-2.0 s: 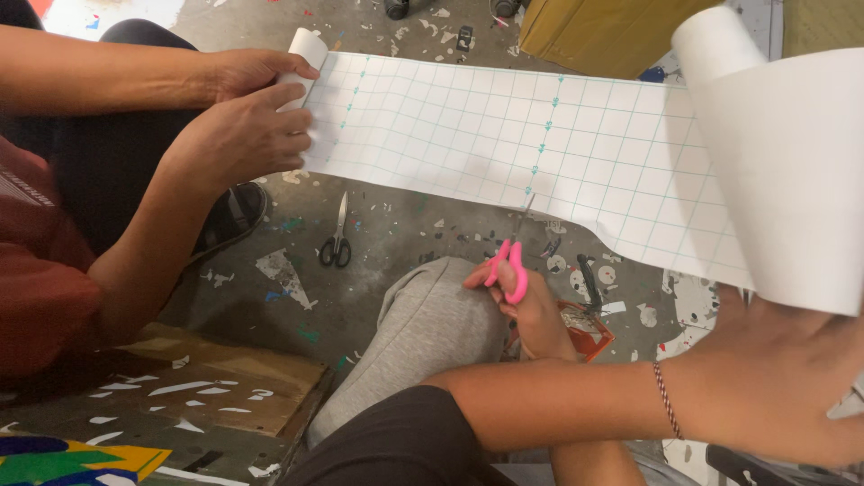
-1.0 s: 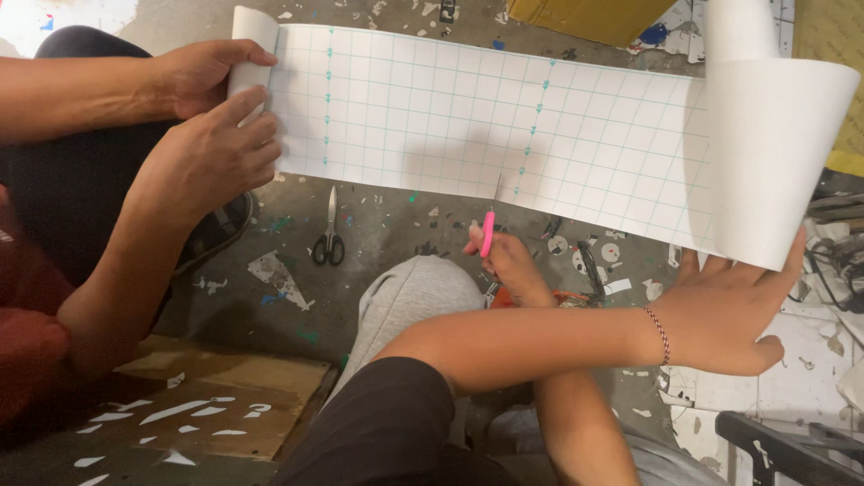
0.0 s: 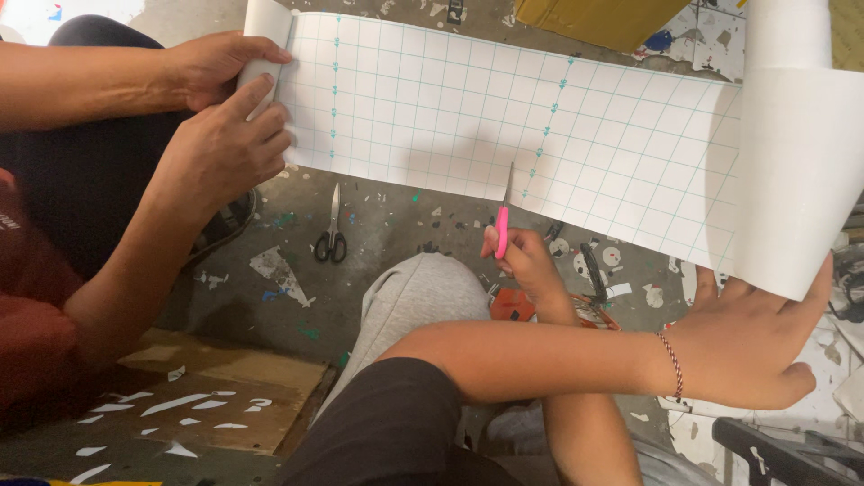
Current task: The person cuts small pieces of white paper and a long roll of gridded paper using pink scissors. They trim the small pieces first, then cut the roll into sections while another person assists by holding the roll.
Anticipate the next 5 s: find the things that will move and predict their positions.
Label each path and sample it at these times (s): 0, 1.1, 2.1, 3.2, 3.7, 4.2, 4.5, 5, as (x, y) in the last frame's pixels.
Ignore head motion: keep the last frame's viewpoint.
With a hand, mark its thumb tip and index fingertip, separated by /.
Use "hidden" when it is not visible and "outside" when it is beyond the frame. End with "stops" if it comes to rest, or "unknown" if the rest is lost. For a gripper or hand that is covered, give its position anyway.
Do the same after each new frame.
pink-handled scissors: (505, 215) (513, 199) (521, 178) (535, 150) (541, 123) (539, 113) (544, 117) (734, 240)
roll of white gridded paper: (756, 175) (748, 185) (758, 188) (762, 200) (760, 196) (754, 190) (744, 176) outside
left hand: (803, 375)/(824, 262) (840, 398)/(862, 268) outside/(854, 351) outside/(862, 375) (848, 456)/(855, 388) (840, 462)/(861, 388) (837, 477)/outside (850, 369)/outside
right hand: (490, 231)/(487, 258) (495, 217)/(493, 239) (511, 195)/(500, 207) (514, 176)/(520, 196) (518, 150)/(523, 171) (512, 143)/(525, 174) (523, 143)/(523, 175) (760, 305)/(727, 279)

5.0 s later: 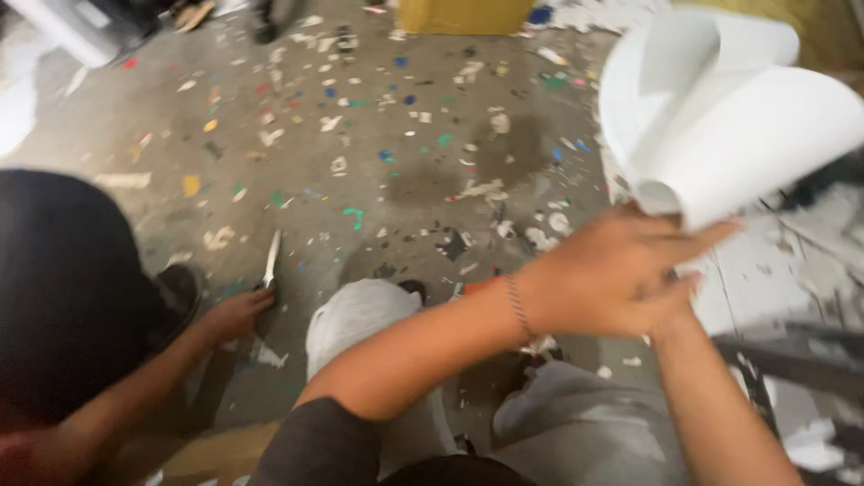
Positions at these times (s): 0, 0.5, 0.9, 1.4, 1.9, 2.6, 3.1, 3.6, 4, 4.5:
pink-handled scissors: (601, 193) (813, 262) (798, 264) (811, 284) outside (762, 280) (656, 266) (635, 265) (725, 247) (782, 245)
roll of white gridded paper: (722, 115) (679, 244) (642, 242) (673, 234) (671, 262) (596, 258) (572, 217) (576, 217) (586, 219) (589, 211)
left hand: (700, 285)/(742, 222) (581, 247)/(576, 262) (559, 206)/(534, 221) (570, 246)/(565, 215) (614, 275)/(572, 198) (602, 224)/(577, 164) (567, 205)/(565, 171) (566, 195)/(571, 169) (557, 194)/(563, 166) (525, 185)/(529, 154)
right hand: (651, 240)/(621, 224) (760, 264)/(789, 230) (734, 272)/(752, 261) (763, 280)/(797, 281) (799, 308)/(831, 320) (711, 269)/(753, 264) (611, 272)/(679, 245) (612, 268)/(680, 247) (686, 246)/(779, 233) (742, 254)/(825, 243)

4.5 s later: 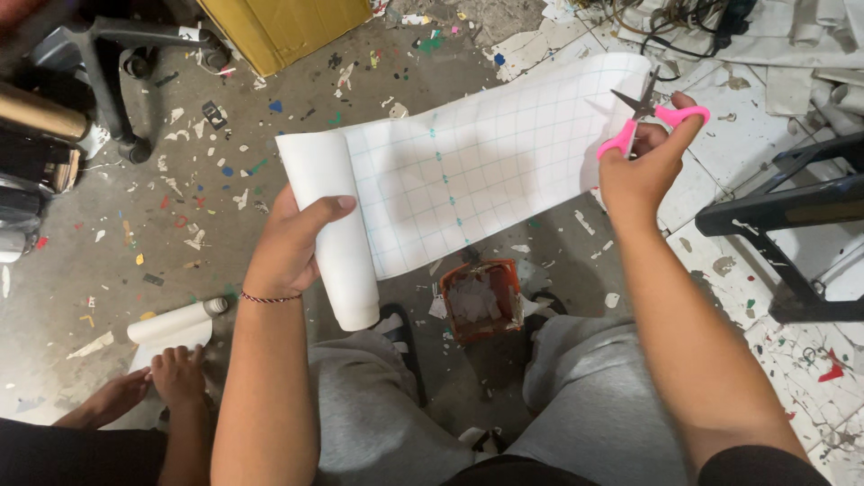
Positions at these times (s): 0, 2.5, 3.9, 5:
pink-handled scissors: (643, 119) hidden (710, 164) (563, 181)
roll of white gridded paper: (439, 186) (512, 207) (543, 166) (447, 255)
left hand: (344, 204)/(345, 169) (287, 238)/(272, 201) (440, 194)/(417, 140) (413, 227)/(420, 200)

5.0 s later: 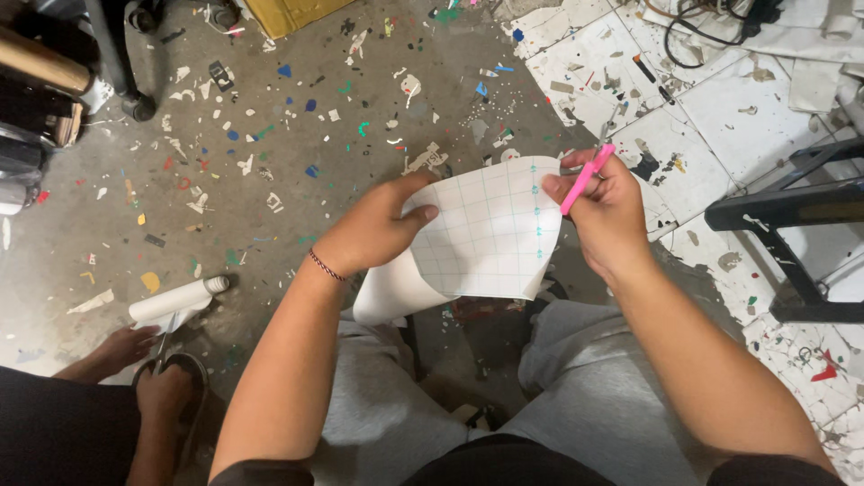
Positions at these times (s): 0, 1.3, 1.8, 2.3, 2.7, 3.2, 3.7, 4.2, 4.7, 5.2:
pink-handled scissors: (593, 169) (666, 141) (580, 186) (571, 176) (523, 187) (583, 172) (558, 189) (644, 146) (649, 140) (640, 137)
roll of white gridded paper: (466, 240) (475, 143) (471, 154) (446, 138) (440, 149) (427, 92) (495, 172) (506, 181) (517, 156) (517, 173)
left hand: (434, 210)/(441, 182) (362, 144)/(340, 125) (460, 178)/(489, 183) (442, 208)/(439, 162) (425, 205)/(427, 172) (415, 190)/(399, 119) (439, 209)/(438, 138) (440, 212)/(449, 150) (450, 197)/(434, 170) (477, 219)/(439, 162)
right hand: (549, 185)/(564, 163) (610, 158)/(629, 140) (545, 195)/(566, 176) (540, 195)/(552, 175) (508, 214)/(513, 199) (535, 193)/(550, 172) (518, 195)/(544, 170) (591, 160)/(626, 137) (608, 149)/(621, 150) (593, 153)/(610, 148)

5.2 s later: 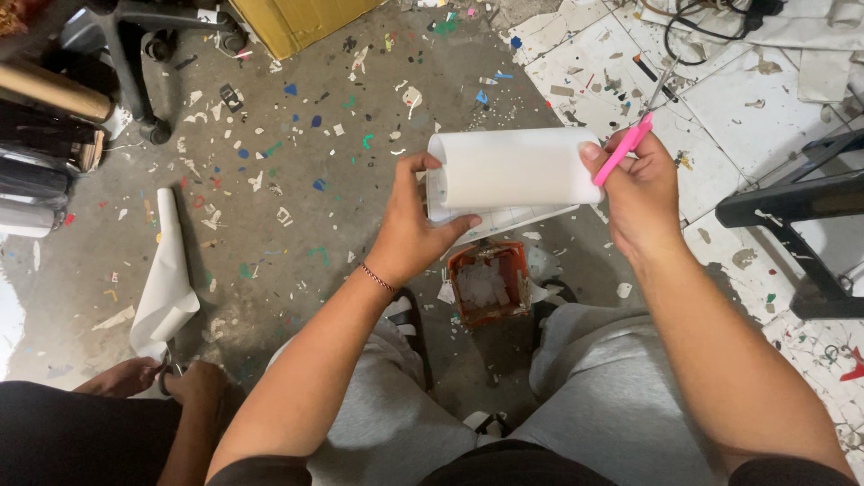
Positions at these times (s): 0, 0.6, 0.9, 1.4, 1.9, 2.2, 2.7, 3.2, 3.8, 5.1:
pink-handled scissors: (636, 132) (600, 165) (621, 171) (577, 168) (503, 225) (544, 191) (535, 183) (540, 197) (597, 172) (612, 155)
roll of white gridded paper: (513, 173) (499, 186) (503, 194) (507, 182) (381, 144) (394, 150) (413, 142) (443, 158) (460, 148) (463, 198)
small orange waste bin: (489, 282) (489, 282) (489, 282) (489, 282) (494, 275) (505, 221) (493, 213) (484, 226) stops
left hand: (475, 220)/(436, 165) (484, 216)/(416, 162) (479, 221)/(443, 180) (477, 239)/(467, 192) (399, 158)/(352, 142) (405, 166)/(362, 144) (422, 170)/(375, 131) (457, 195)/(395, 133) (443, 210)/(435, 170) (420, 204)/(385, 177)
right hand: (589, 150)/(607, 144) (550, 183)/(580, 155) (554, 186)/(597, 142) (540, 181)/(572, 149) (520, 236)/(518, 219) (556, 204)/(558, 189) (541, 197)/(540, 168) (494, 221)/(496, 199) (543, 164)/(592, 112) (563, 176)/(560, 171)

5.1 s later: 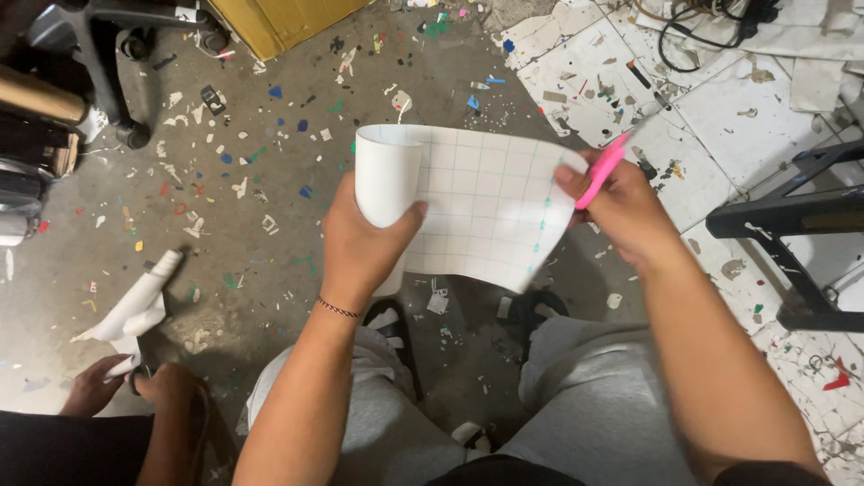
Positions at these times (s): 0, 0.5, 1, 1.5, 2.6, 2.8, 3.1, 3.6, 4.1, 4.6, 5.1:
pink-handled scissors: (610, 159) (504, 231) (513, 219) (521, 207) (553, 175) (592, 164) (568, 189) (573, 201) (542, 208) (527, 193) (607, 140)
roll of white gridded paper: (459, 203) (464, 339) (441, 329) (444, 251) (405, 177) (413, 174) (448, 227) (504, 274) (457, 259) (470, 248) (498, 193)
left hand: (415, 210)/(378, 181) (472, 336)/(501, 279) (478, 316)/(497, 262) (457, 247)/(446, 202) (377, 193)/(362, 155) (380, 188)/(350, 159) (413, 217)/(342, 131) (467, 239)/(476, 219) (456, 209)/(459, 199) (465, 195)/(448, 162) (503, 297)/(507, 262)
right hand: (561, 180)/(558, 175) (502, 298)/(492, 302) (488, 317)/(473, 313) (508, 239)/(500, 222) (531, 200)/(571, 165) (550, 186)/(603, 156) (536, 212)/(575, 175) (547, 229)/(566, 184) (550, 248)/(548, 198) (519, 221)/(532, 182) (585, 180)/(619, 139)

